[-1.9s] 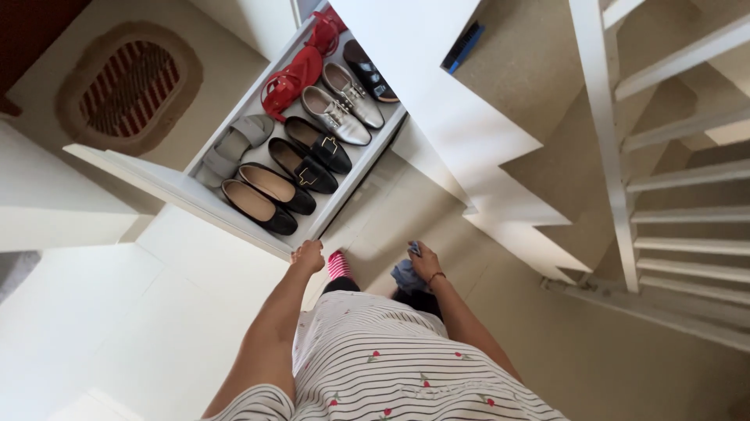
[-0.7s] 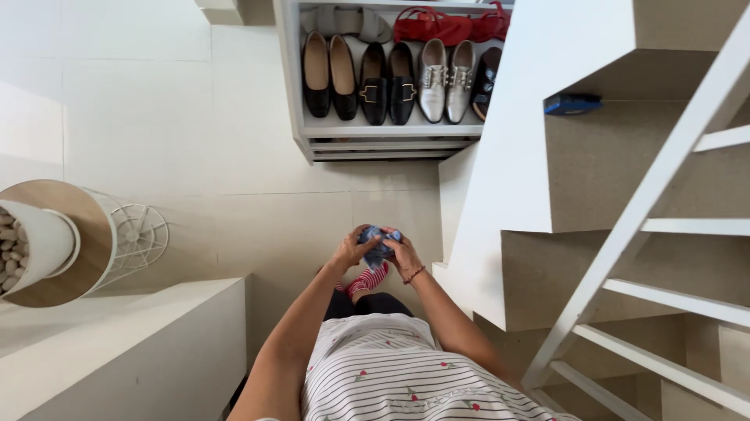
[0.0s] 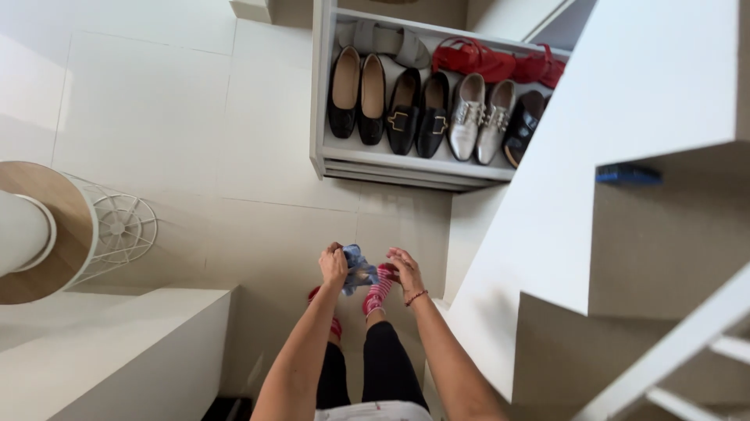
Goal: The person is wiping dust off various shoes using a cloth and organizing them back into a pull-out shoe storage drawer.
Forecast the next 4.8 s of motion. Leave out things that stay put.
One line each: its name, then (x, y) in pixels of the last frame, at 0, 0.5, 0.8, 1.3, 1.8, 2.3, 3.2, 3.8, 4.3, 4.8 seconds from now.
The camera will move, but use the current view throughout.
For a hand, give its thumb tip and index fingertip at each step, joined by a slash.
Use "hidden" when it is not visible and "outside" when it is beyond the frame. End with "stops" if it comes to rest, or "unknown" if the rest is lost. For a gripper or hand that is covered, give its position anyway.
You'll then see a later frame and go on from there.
blue patterned cloth: (357, 269) (384, 225) (397, 209) (398, 200) (396, 210) (395, 264) (510, 360) (554, 354) (514, 341) (421, 292)
white lace-up sneaker: hidden hidden hidden hidden (403, 192) (401, 221) (538, 243) (611, 249) (616, 252) (615, 254)
left hand: (337, 253)/(344, 253) (379, 201)/(373, 194) (387, 186)/(382, 172) (390, 181)/(384, 168) (396, 184)/(383, 175) (405, 229)/(387, 227) (568, 323)/(541, 280) (616, 325)/(595, 295) (564, 312)/(552, 292) (433, 248)/(426, 232)
right hand: (391, 257)/(390, 249) (400, 202)/(403, 195) (397, 173)/(408, 176) (399, 168)/(404, 169) (402, 178)/(411, 178) (407, 234)/(416, 230) (578, 340)/(587, 345) (658, 326)/(675, 336) (627, 328)/(674, 328) (447, 259)/(453, 244)

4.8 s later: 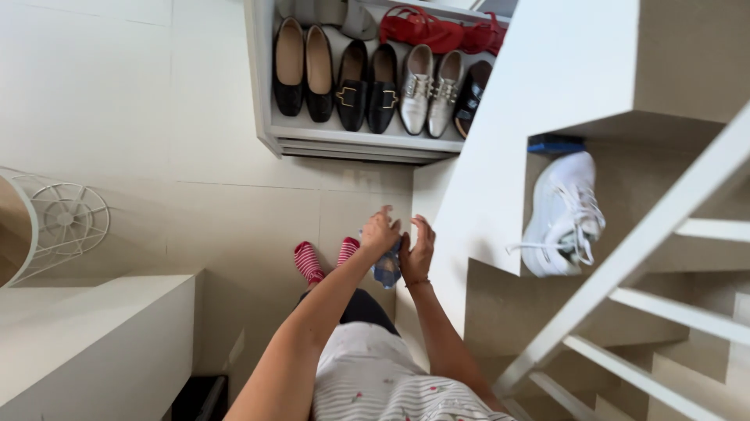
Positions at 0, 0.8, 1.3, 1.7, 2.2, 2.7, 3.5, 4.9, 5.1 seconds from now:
blue patterned cloth: (387, 265) (355, 193) (362, 182) (361, 181) (352, 196) (348, 225) (396, 291) (539, 184) (532, 186)
white lace-up sneaker: hidden hidden hidden hidden (368, 149) (364, 166) (442, 213) (696, 104) (699, 99)
left hand: (397, 223)/(390, 208) (359, 164)/(351, 153) (367, 153)/(360, 149) (364, 153)/(358, 148) (349, 166)/(342, 155) (348, 191)/(340, 181) (433, 259)/(414, 234) (648, 151)/(622, 113) (636, 162)/(626, 121)
right hand: (406, 233)/(411, 219) (366, 159)/(376, 150) (366, 138)/(378, 133) (363, 140)/(373, 136) (359, 160)/(371, 158) (357, 194)/(363, 190) (432, 284)/(436, 271) (631, 151)/(691, 153) (638, 142)/(701, 149)

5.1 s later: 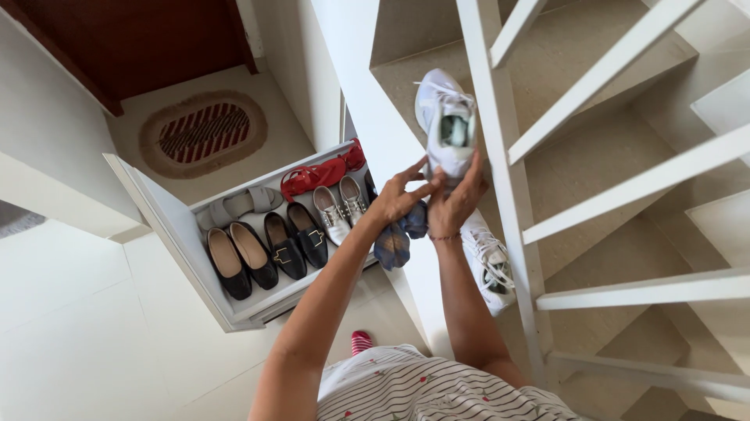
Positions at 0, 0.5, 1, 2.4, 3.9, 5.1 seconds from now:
blue patterned cloth: (396, 239) (397, 251) (343, 308) outside (257, 343) (280, 349)
white lace-up sneaker: (446, 125) (449, 107) (424, 81) stops
left hand: (440, 182)/(426, 159) (438, 203)/(426, 174) (381, 278)/(370, 247) (337, 405)/(329, 399) (246, 319)/(239, 315) (264, 324)/(259, 323)
right hand: (435, 169)/(471, 152) (450, 154)/(483, 141) (376, 247)/(393, 221) (355, 397)/(348, 376) (259, 308)/(269, 297) (266, 325)/(279, 322)

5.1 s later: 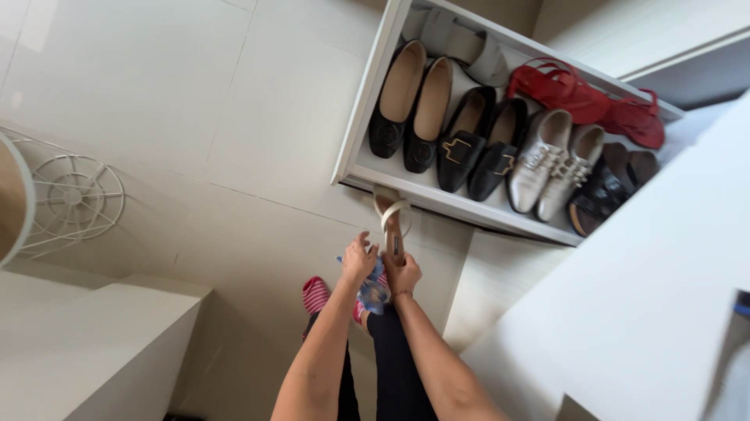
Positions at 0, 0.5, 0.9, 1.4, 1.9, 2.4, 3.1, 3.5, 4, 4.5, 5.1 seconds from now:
blue patterned cloth: (371, 287) outside outside outside outside outside outside outside outside (462, 374) (484, 282)
cream strappy sandal: (393, 226) (470, 317) outside outside outside outside outside stops
left hand: (375, 246)/(368, 235) (469, 365)/(444, 330) outside outside outside outside outside (450, 404)/(442, 387) (465, 360)/(454, 348) (486, 316)/(477, 310) (503, 244)/(493, 232)
right hand: (381, 254)/(394, 261) (464, 397)/(492, 379) outside outside outside outside outside outside outside/(497, 407) (545, 360)/(537, 347) (523, 253)/(521, 252)

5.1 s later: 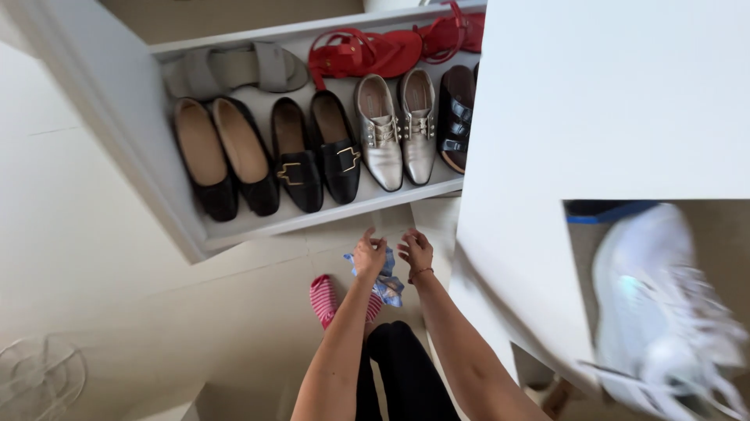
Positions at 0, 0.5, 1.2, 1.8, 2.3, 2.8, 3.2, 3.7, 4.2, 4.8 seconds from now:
blue patterned cloth: (386, 281) (390, 238) (383, 244) (383, 245) (377, 241) (376, 271) (380, 359) outside outside outside
black shoe tree with metal rod: hidden hidden hidden hidden hidden (395, 237) (401, 318) (505, 352) (629, 301) (638, 194)
left hand: (383, 240)/(374, 231) (389, 202)/(379, 206) (381, 215)/(373, 210) (380, 210)/(376, 208) (383, 211)/(374, 209) (387, 240)/(384, 233) (397, 326)/(395, 316) (534, 411)/(544, 385) (671, 410)/(656, 334) (600, 384)/(585, 321)
right hand: (406, 236)/(409, 232) (399, 187)/(413, 182) (401, 178)/(408, 178) (398, 204)/(401, 203) (396, 210)/(399, 205) (395, 249)/(398, 242) (416, 353)/(413, 333) (513, 405)/(523, 384) (663, 380)/(687, 358) (657, 229)/(671, 229)

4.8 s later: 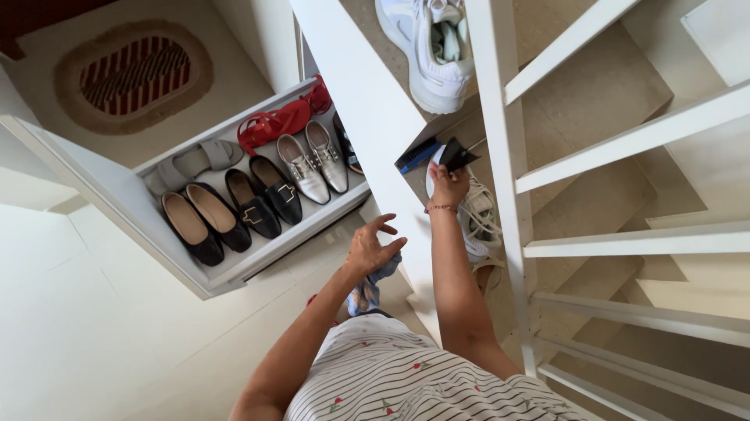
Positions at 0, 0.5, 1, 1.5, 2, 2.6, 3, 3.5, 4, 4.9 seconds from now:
blue patterned cloth: (370, 284) (363, 287) (339, 308) (319, 303) (319, 267) (325, 252) (326, 249) (322, 258) (323, 263) (330, 327)
navy embellished slide sandal: hidden hidden hidden hidden hidden hidden hidden hidden (322, 221) (316, 270)
left hand: (405, 241)/(394, 216) (396, 243)/(386, 219) (351, 264)/(348, 251) (314, 267)/(311, 260) (312, 241)/(309, 236) (319, 231)/(319, 233) (319, 228)/(315, 230) (314, 235)/(313, 238) (311, 236)/(306, 234) (327, 278)/(327, 283)
right hand: (444, 164)/(457, 163) (413, 192)/(445, 175) (369, 273)/(361, 258) (340, 255)/(344, 250) (321, 225)/(334, 218) (322, 217)/(335, 209) (321, 217)/(333, 209) (315, 209)/(325, 203) (314, 226)/(324, 218) (334, 303)/(343, 280)

